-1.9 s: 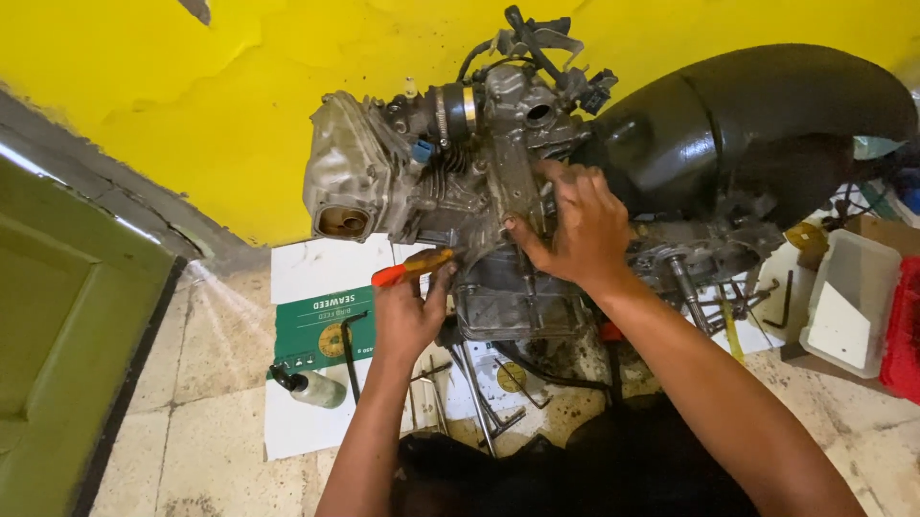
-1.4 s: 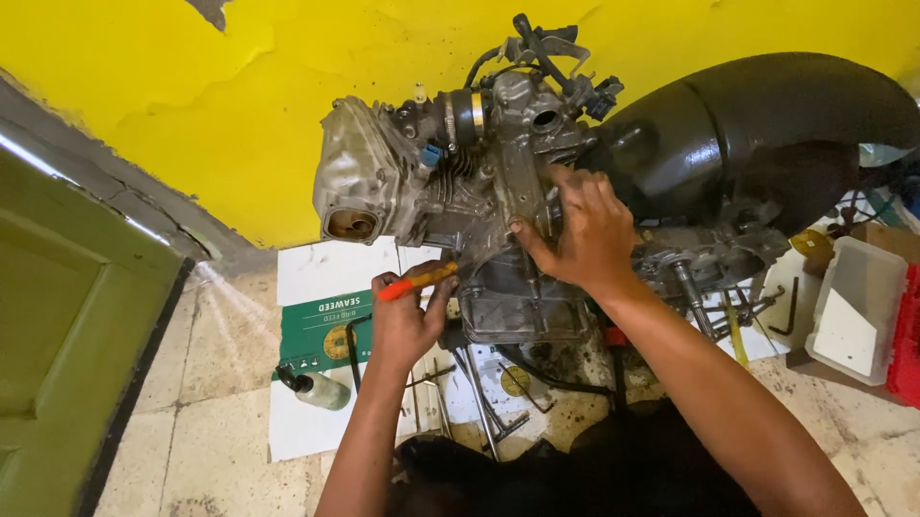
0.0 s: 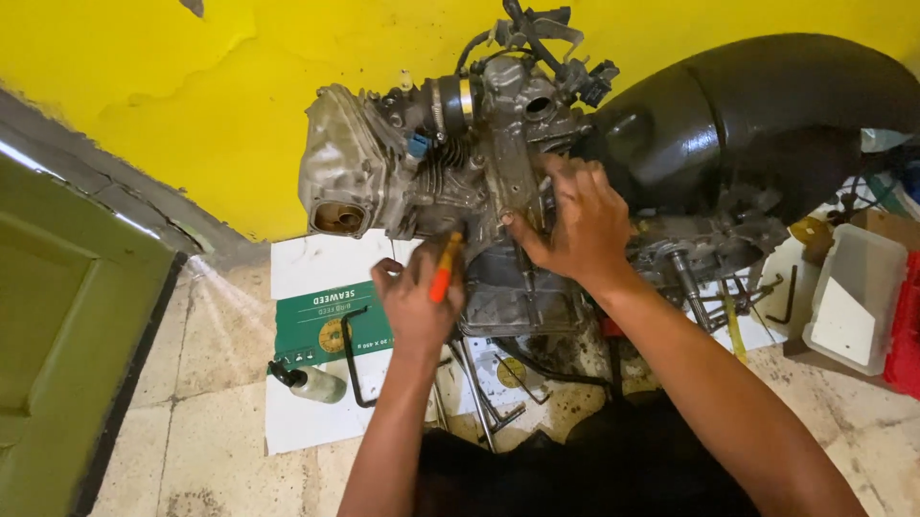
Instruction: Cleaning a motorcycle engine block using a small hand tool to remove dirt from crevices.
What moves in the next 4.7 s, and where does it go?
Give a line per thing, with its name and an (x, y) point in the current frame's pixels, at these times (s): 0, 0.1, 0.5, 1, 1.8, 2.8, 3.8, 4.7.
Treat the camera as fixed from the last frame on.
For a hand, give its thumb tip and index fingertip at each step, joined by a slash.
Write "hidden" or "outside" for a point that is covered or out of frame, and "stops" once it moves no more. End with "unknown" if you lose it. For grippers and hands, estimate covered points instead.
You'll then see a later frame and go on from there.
small brush with orange-red and yellow handle: (447, 264) (448, 253) (446, 266) (414, 276) (442, 229) (422, 214) (403, 298) (580, 157)
left hand: (455, 252)/(447, 248) (449, 251)/(450, 243) (468, 257)/(457, 246) (424, 253)/(418, 253) (458, 213)/(441, 222) (453, 213)/(434, 218) (430, 294)/(419, 283) (502, 312)/(477, 287)
right hand: (507, 215)/(534, 161) (509, 220)/(537, 166) (508, 222)/(536, 169) (514, 221)/(541, 170) (514, 221)/(543, 167) (515, 223)/(540, 172) (526, 221)/(549, 150) (554, 167)/(545, 159)

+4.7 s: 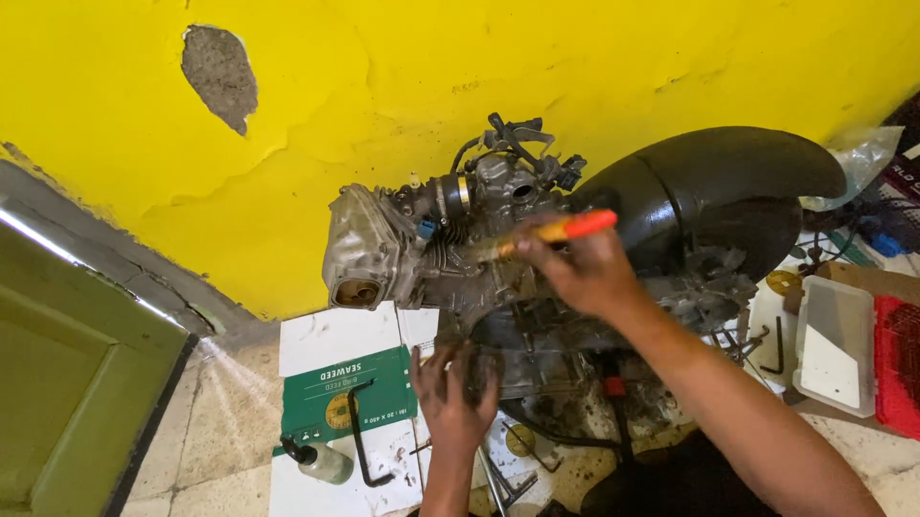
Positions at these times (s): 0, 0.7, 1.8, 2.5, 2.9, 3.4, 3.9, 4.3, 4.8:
small brush with orange-red and yellow handle: (543, 234) (537, 200) (518, 182) (507, 178) (501, 197) (504, 185) (518, 191) (509, 183) (533, 194)
left hand: (494, 369)/(469, 348) (511, 368)/(495, 342) (424, 170)/(416, 156) (415, 167)/(395, 160) (417, 165)/(401, 163) (406, 150)/(407, 152) (368, 146)/(395, 134) (384, 151)/(401, 139) (392, 150)/(399, 142)
right hand: (523, 243)/(516, 237) (521, 214)/(514, 215) (499, 204)/(503, 211) (490, 197)/(489, 197) (482, 215)/(480, 202) (498, 208)/(490, 196) (503, 218)/(493, 205) (486, 201)/(481, 193) (519, 217)/(512, 202)

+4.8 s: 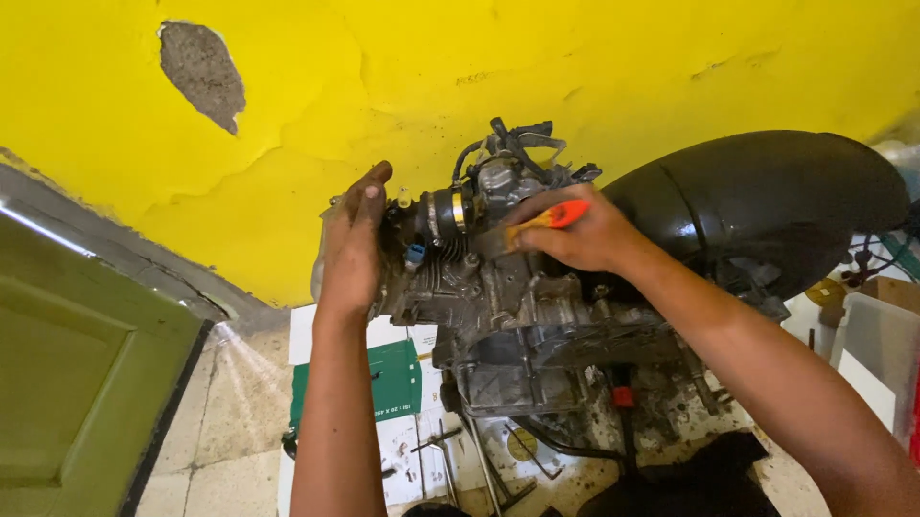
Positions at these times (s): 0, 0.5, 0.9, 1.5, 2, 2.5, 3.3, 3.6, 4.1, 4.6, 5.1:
small brush with orange-red and yellow handle: (538, 223) (483, 297) (496, 277) (487, 271) (501, 263) (501, 281) (468, 267) (460, 283) (468, 288) (448, 322) (461, 335)
left hand: (372, 183)/(388, 164) (378, 176)/(389, 161) (387, 181)/(395, 167) (392, 179)/(399, 167) (394, 182)/(402, 171) (392, 176)/(397, 166) (399, 186)/(402, 173) (388, 183)/(394, 170) (394, 186)/(399, 170) (378, 178)/(398, 164) (378, 185)/(399, 167)
right hand: (520, 247)/(515, 230) (462, 306)/(468, 295) (472, 307)/(475, 296) (465, 294)/(466, 284) (481, 285)/(487, 274) (476, 308)/(488, 296) (442, 281)/(485, 302) (451, 299)/(480, 303) (460, 300)/(480, 298) (433, 337)/(445, 326) (455, 335)/(464, 323)

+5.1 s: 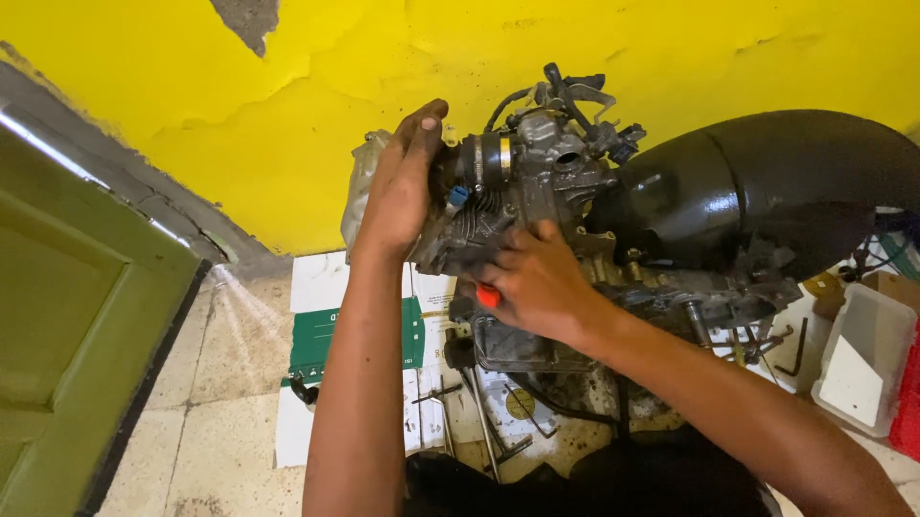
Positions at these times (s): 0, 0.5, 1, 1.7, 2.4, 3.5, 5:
small brush with orange-red and yellow handle: (484, 292) (495, 304) (497, 323) (490, 347) (594, 216) (568, 188) (614, 181)
left hand: (428, 115)/(443, 103) (428, 115)/(448, 111) (430, 113)/(449, 103) (427, 110)/(455, 102) (423, 112)/(456, 107) (445, 119)/(464, 100) (445, 124)/(465, 109)
right hand: (478, 291)/(489, 280) (490, 298)/(496, 276) (483, 305)/(496, 302) (468, 325)/(479, 317) (542, 231)/(563, 227) (551, 196)/(556, 180) (605, 186)/(606, 171)

